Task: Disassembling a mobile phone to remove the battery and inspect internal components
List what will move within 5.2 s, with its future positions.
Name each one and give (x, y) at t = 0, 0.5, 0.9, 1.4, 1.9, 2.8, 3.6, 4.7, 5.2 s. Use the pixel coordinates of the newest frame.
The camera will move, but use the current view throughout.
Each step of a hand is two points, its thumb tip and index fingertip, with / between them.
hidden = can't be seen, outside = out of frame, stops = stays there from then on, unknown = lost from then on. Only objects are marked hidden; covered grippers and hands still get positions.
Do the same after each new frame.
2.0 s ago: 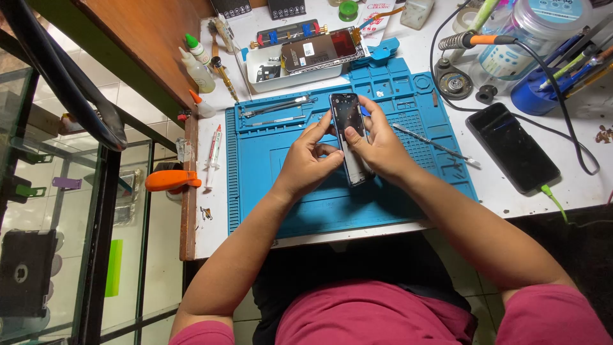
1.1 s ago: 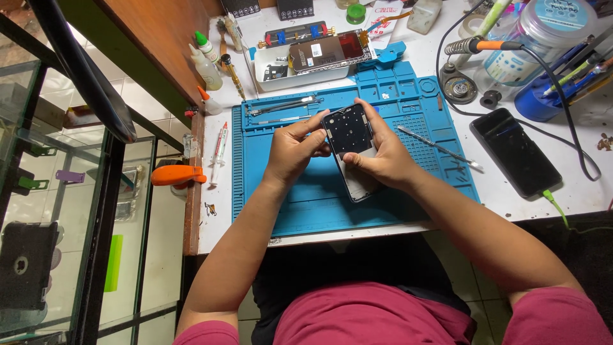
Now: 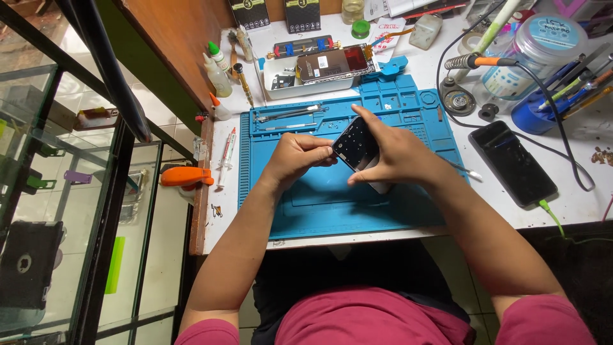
phone body with exposed circuitry: (362, 153) (347, 162) (365, 148) (364, 144) (366, 146) (361, 156) (353, 166) (350, 169) (349, 172)
left hand: (332, 152)/(337, 140) (331, 155)/(339, 148) (341, 161)/(348, 137) (343, 156)/(347, 135) (340, 158)/(350, 144) (340, 169)/(347, 163) (338, 165)/(344, 148) (327, 155)/(336, 150) (327, 156)/(336, 153)
right hand: (357, 183)/(356, 107) (352, 181)/(338, 133) (354, 173)/(356, 102) (348, 167)/(365, 104) (351, 163)/(362, 106) (360, 167)/(352, 123) (360, 184)/(339, 141) (350, 199)/(343, 147) (351, 197)/(343, 150)

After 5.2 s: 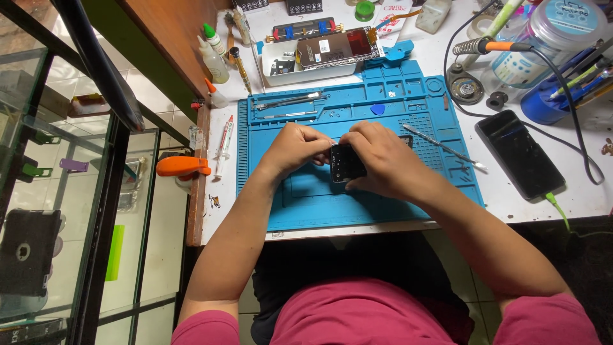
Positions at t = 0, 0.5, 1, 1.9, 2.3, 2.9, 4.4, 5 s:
phone body with exposed circuitry: (351, 162) (348, 164) (347, 164) (373, 199) (348, 177) (343, 178) stops
dark phone back cover: hidden hidden hidden (359, 141) (356, 118) (368, 147) (385, 105) (385, 94)
silver battery with yellow edges: hidden hidden hidden (382, 196) (355, 173) (351, 177) stops
left hand: (328, 146)/(337, 143) (330, 148)/(336, 147) (326, 146)/(334, 144) (321, 130)/(327, 124) (311, 117)/(317, 109) (325, 127)/(331, 121) (321, 125)/(323, 118) (321, 129)/(326, 124)
right hand: (352, 188)/(344, 140) (350, 188)/(344, 143) (350, 183)/(339, 143) (356, 233)/(352, 226) (321, 200)/(322, 197) (385, 175)/(386, 125) (419, 86)/(405, 84) (364, 130)/(359, 126)

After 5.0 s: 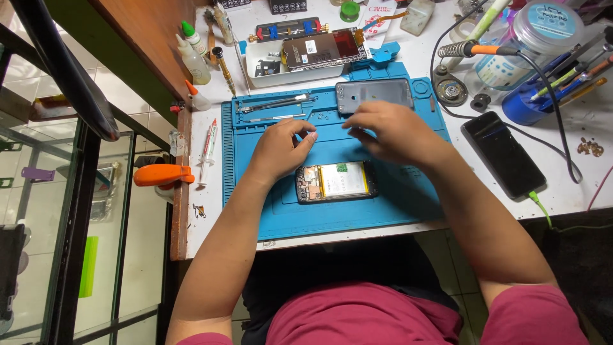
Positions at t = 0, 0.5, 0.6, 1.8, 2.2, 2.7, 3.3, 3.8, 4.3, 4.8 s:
silver battery with yellow edges: (343, 179) (343, 179) (343, 179) (343, 179) (334, 182) (335, 183) (338, 181) (330, 189) stops
left hand: (310, 133)/(315, 128) (314, 137)/(318, 133) (315, 138)/(319, 133) (314, 140)/(318, 135) (321, 215)/(313, 163) (321, 206)/(315, 168) (315, 204)/(307, 160) (306, 169)/(300, 155) stops
right hand: (355, 134)/(350, 130) (345, 170)/(344, 164) (344, 167)/(344, 163) (341, 166)/(340, 164) (342, 163)/(345, 167) (342, 163)/(344, 167) (345, 160)/(342, 160) (353, 177)/(343, 176) (344, 160)/(340, 160) (344, 158)/(341, 160)

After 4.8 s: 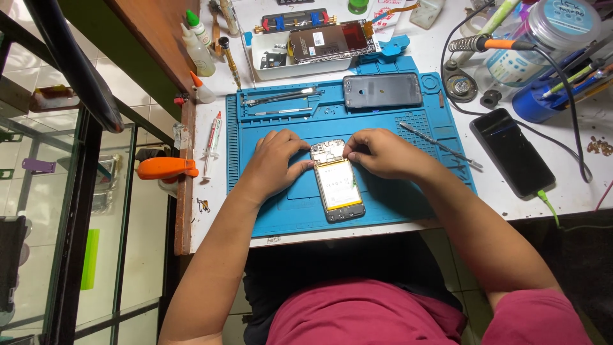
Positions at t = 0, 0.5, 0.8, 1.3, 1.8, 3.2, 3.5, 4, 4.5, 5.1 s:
left hand: (310, 163)/(309, 149) (311, 163)/(310, 149) (311, 163)/(310, 149) (311, 163)/(309, 144) (313, 161)/(327, 162) (292, 165)/(314, 142) (300, 158)/(313, 138) (331, 209)/(325, 158) (332, 201)/(326, 162) (332, 201)/(326, 162)
right hand: (352, 153)/(349, 156) (351, 154)/(350, 157) (350, 153)/(350, 158) (350, 153)/(351, 158) (351, 155)/(351, 158) (354, 217)/(362, 153) (374, 205)/(351, 151) (343, 166)/(343, 156) (346, 159)/(350, 160) (348, 157)/(348, 160)

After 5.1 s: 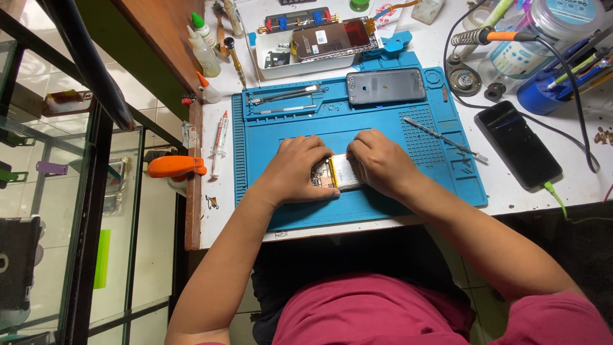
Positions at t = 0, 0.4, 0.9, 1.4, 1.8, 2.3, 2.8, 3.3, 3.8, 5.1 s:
silver battery with yellow edges: (347, 171) (347, 171) (348, 170) (349, 170) (354, 170) (355, 170) (352, 171) (353, 171) (353, 176) (358, 191)
right hand: (353, 151)/(353, 154) (354, 150)/(354, 154) (356, 149)/(354, 151) (355, 148)/(353, 149) (359, 145)/(360, 152) (351, 157)/(355, 153) (354, 152)/(356, 153) (360, 153)/(359, 155) (363, 161)/(361, 161) (376, 212)/(368, 205)

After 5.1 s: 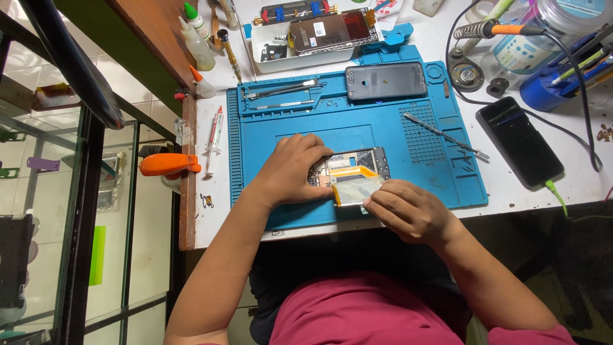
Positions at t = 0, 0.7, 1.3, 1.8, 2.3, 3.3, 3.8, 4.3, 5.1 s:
phone body with exposed circuitry: (349, 167) (348, 167) (351, 164) (355, 165) (355, 165) (349, 168) (351, 170) (354, 173) (355, 178)
silver battery with yellow edges: (357, 191) (358, 199) (362, 193) (365, 193) (363, 195) (359, 197) (363, 198) (390, 221) (391, 211)
left hand: (336, 194)/(331, 154) (334, 201)/(332, 152) (339, 164)/(339, 164) (344, 199)/(342, 200) (346, 206)/(342, 203) (331, 208)/(336, 154) (333, 196)/(336, 158) (332, 197)/(337, 157) (379, 244)/(370, 189)
right hand: (375, 212)/(367, 205) (366, 198)/(368, 191) (368, 196)/(376, 183) (366, 200)/(372, 182) (371, 199)/(371, 193) (369, 205)/(369, 202) (374, 206)/(368, 202) (402, 224)/(402, 227) (407, 224)/(403, 224)

